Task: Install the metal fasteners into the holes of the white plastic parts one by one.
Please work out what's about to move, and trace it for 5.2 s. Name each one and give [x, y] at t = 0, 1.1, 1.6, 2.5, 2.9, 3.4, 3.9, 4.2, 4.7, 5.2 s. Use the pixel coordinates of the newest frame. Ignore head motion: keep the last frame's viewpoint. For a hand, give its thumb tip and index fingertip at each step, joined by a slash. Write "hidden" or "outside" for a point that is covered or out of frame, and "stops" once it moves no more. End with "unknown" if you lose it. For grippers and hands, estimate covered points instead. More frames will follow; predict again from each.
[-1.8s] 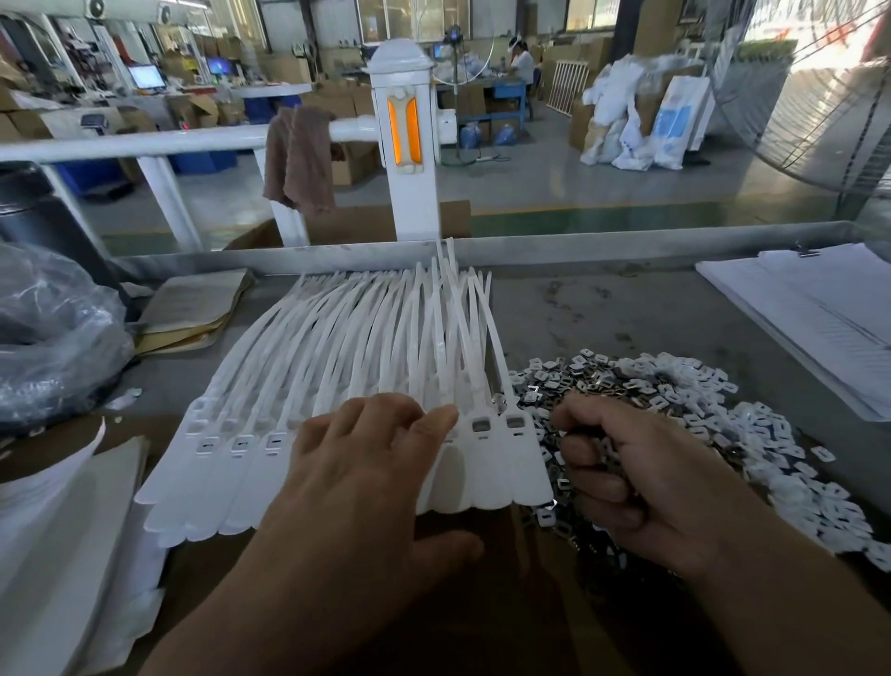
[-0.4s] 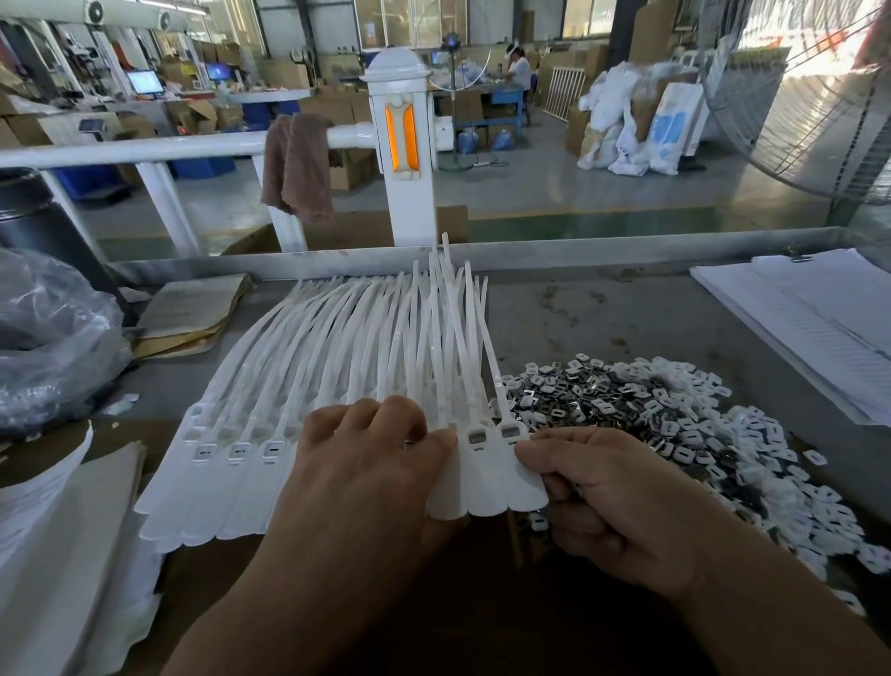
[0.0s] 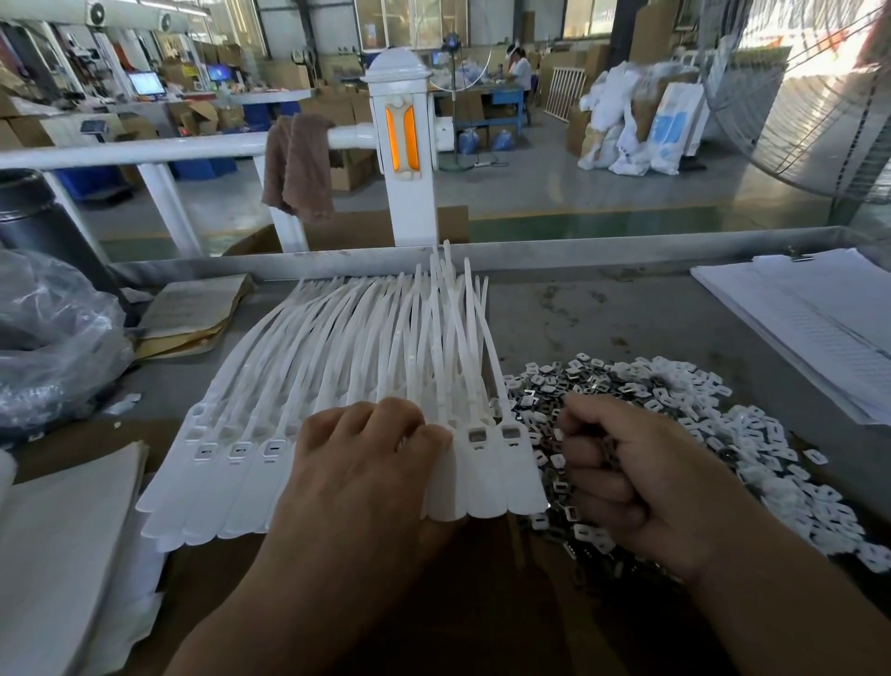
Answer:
handful of small white fasteners: [610, 453] [615, 430] [614, 439] [615, 440] [616, 438] [609, 445] [583, 460] [569, 484] [571, 483] hidden
small white square fastener: hidden hidden hidden [577, 387] [567, 394] [555, 403] [504, 417] [474, 425] stops
left hand: [470, 518]/[439, 452] [559, 466]/[495, 375] [579, 402]/[582, 387] [560, 380]/[558, 386] [561, 373]/[561, 391] [570, 404]/[569, 391] [426, 385]/[422, 380] [472, 412]/[465, 407] [489, 419]/[481, 410] [513, 528]/[471, 402]
right hand: [555, 401]/[561, 428] [628, 349]/[560, 369] [640, 341]/[547, 368] [577, 369]/[566, 418] [584, 372]/[568, 417] [562, 395]/[576, 441] [532, 422]/[533, 444] [518, 442]/[547, 480] stops

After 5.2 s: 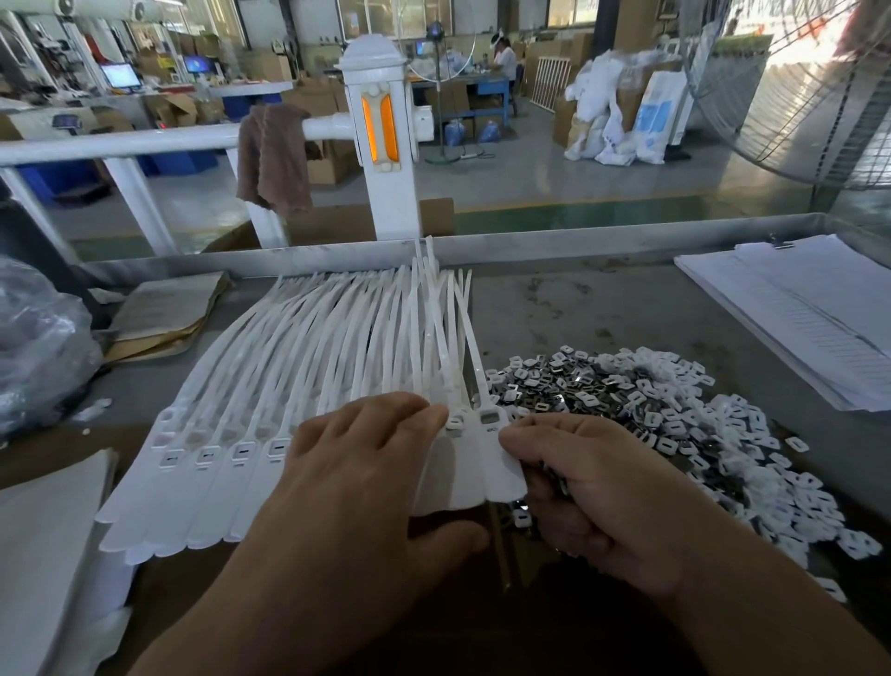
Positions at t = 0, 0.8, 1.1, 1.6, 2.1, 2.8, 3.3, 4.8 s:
handful of small white fasteners: hidden hidden hidden [623, 456] [588, 442] [574, 447] [587, 457] hidden
small white square fastener: hidden hidden hidden hidden hidden [528, 393] [529, 404] [499, 417]
left hand: [491, 530]/[449, 399] [446, 520]/[441, 448] [454, 522]/[447, 449] [510, 502]/[461, 364] [545, 394]/[551, 371] [529, 394]/[531, 400] [538, 415]/[544, 404] [499, 418]/[495, 406]
right hand: [500, 436]/[532, 476] [497, 443]/[531, 471] [496, 443]/[529, 470] [575, 427]/[569, 404] [540, 414]/[508, 389] [532, 395]/[519, 426] [534, 422]/[521, 426] [510, 417]/[486, 442]

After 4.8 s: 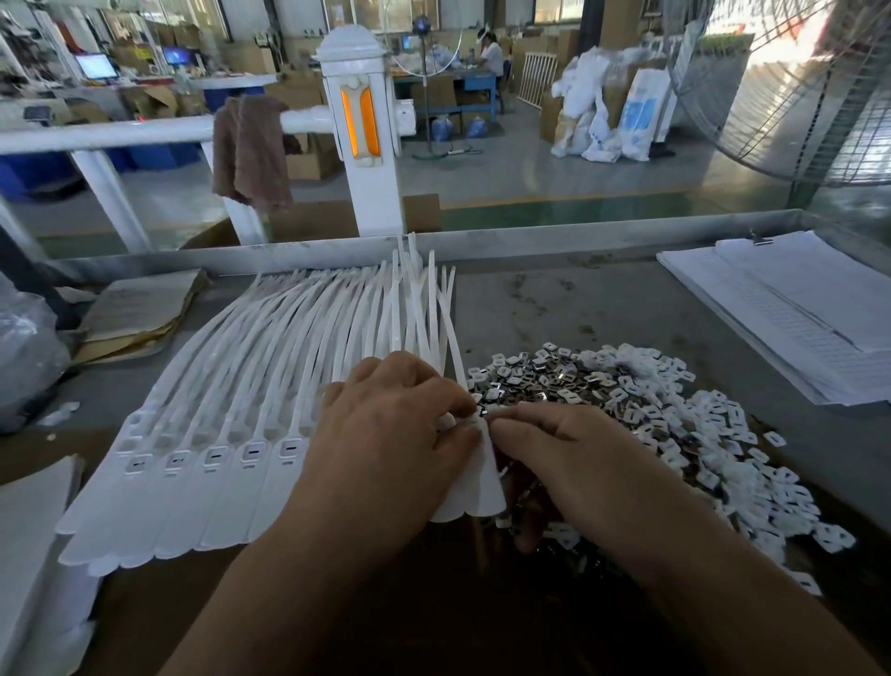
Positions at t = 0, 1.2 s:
left hand: [477, 418]/[475, 405] [458, 520]/[454, 471]
right hand: [489, 416]/[465, 443] [463, 431]/[483, 464]

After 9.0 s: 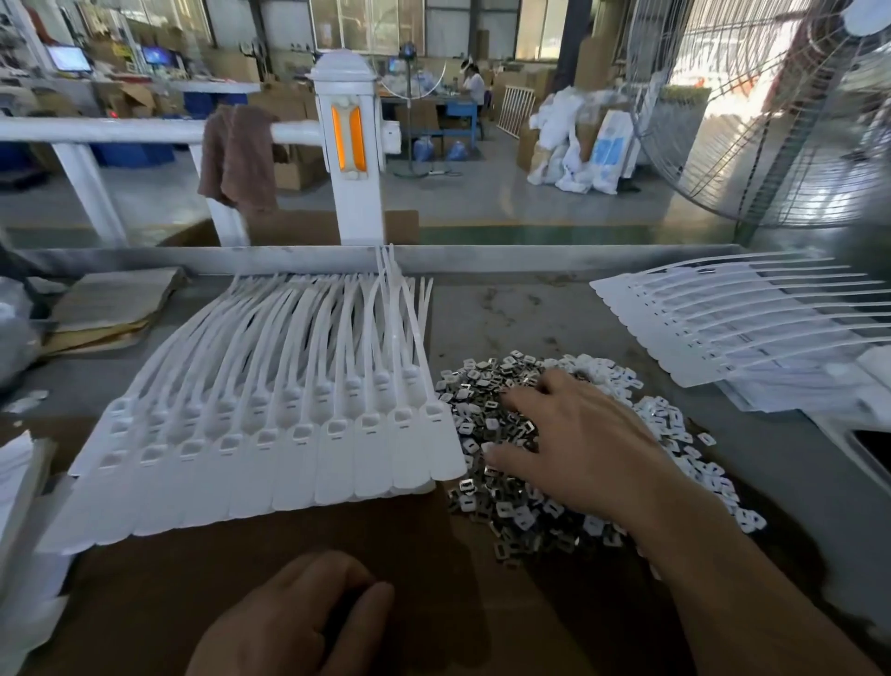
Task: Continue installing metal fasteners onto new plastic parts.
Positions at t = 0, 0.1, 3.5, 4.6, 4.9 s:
handful of metal fasteners: hidden hidden [519, 424] [507, 446] [501, 447]
right hand: [480, 443]/[502, 398] [474, 468]/[494, 417] [487, 381]/[465, 380] [502, 373]/[430, 384] [473, 387]/[426, 395]

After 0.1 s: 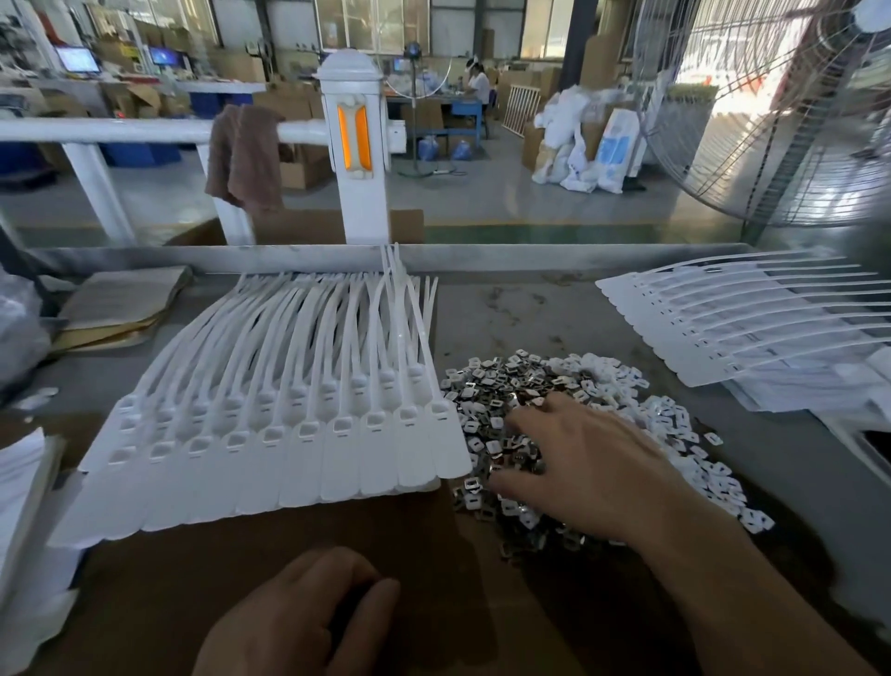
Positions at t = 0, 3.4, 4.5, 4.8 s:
handful of metal fasteners: hidden [525, 422] [512, 445] [507, 445]
right hand: [479, 466]/[499, 416] [492, 380]/[471, 378] [508, 371]/[435, 382] [479, 386]/[432, 393]

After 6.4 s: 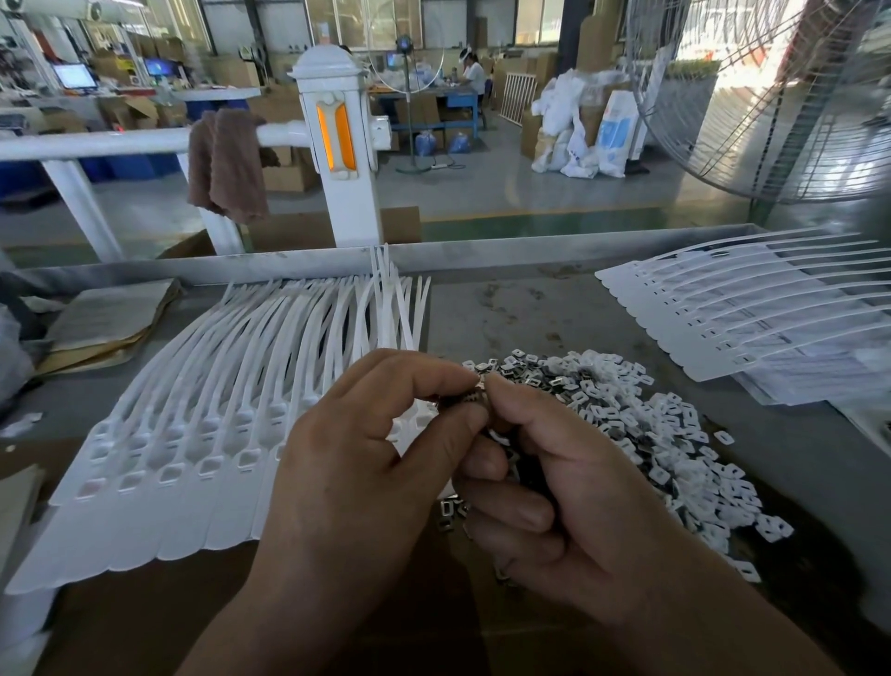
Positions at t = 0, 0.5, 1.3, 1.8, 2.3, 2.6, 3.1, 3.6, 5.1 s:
handful of metal fasteners: [521, 460] [521, 454] [515, 462] [506, 467] [493, 474] [497, 472] [496, 473] [518, 461] [515, 469]
small metal fastener: [477, 389] [474, 396] [452, 401] [438, 411] [428, 418] [423, 422] [427, 424] hidden [424, 429]
left hand: [479, 410]/[490, 390] [494, 411]/[498, 383] [455, 419]/[464, 406] [423, 411]/[421, 414] [428, 408]/[429, 405] [415, 416]/[420, 402] [375, 455]/[407, 427] [451, 427]/[455, 398] [396, 425]/[396, 411]
right hand: [480, 378]/[475, 426] [480, 392]/[483, 432] [470, 404]/[464, 435] [463, 426]/[462, 440] [450, 441]/[453, 454] [452, 438]/[456, 455] [449, 440]/[452, 456] [463, 419]/[472, 441] [460, 433]/[458, 445]

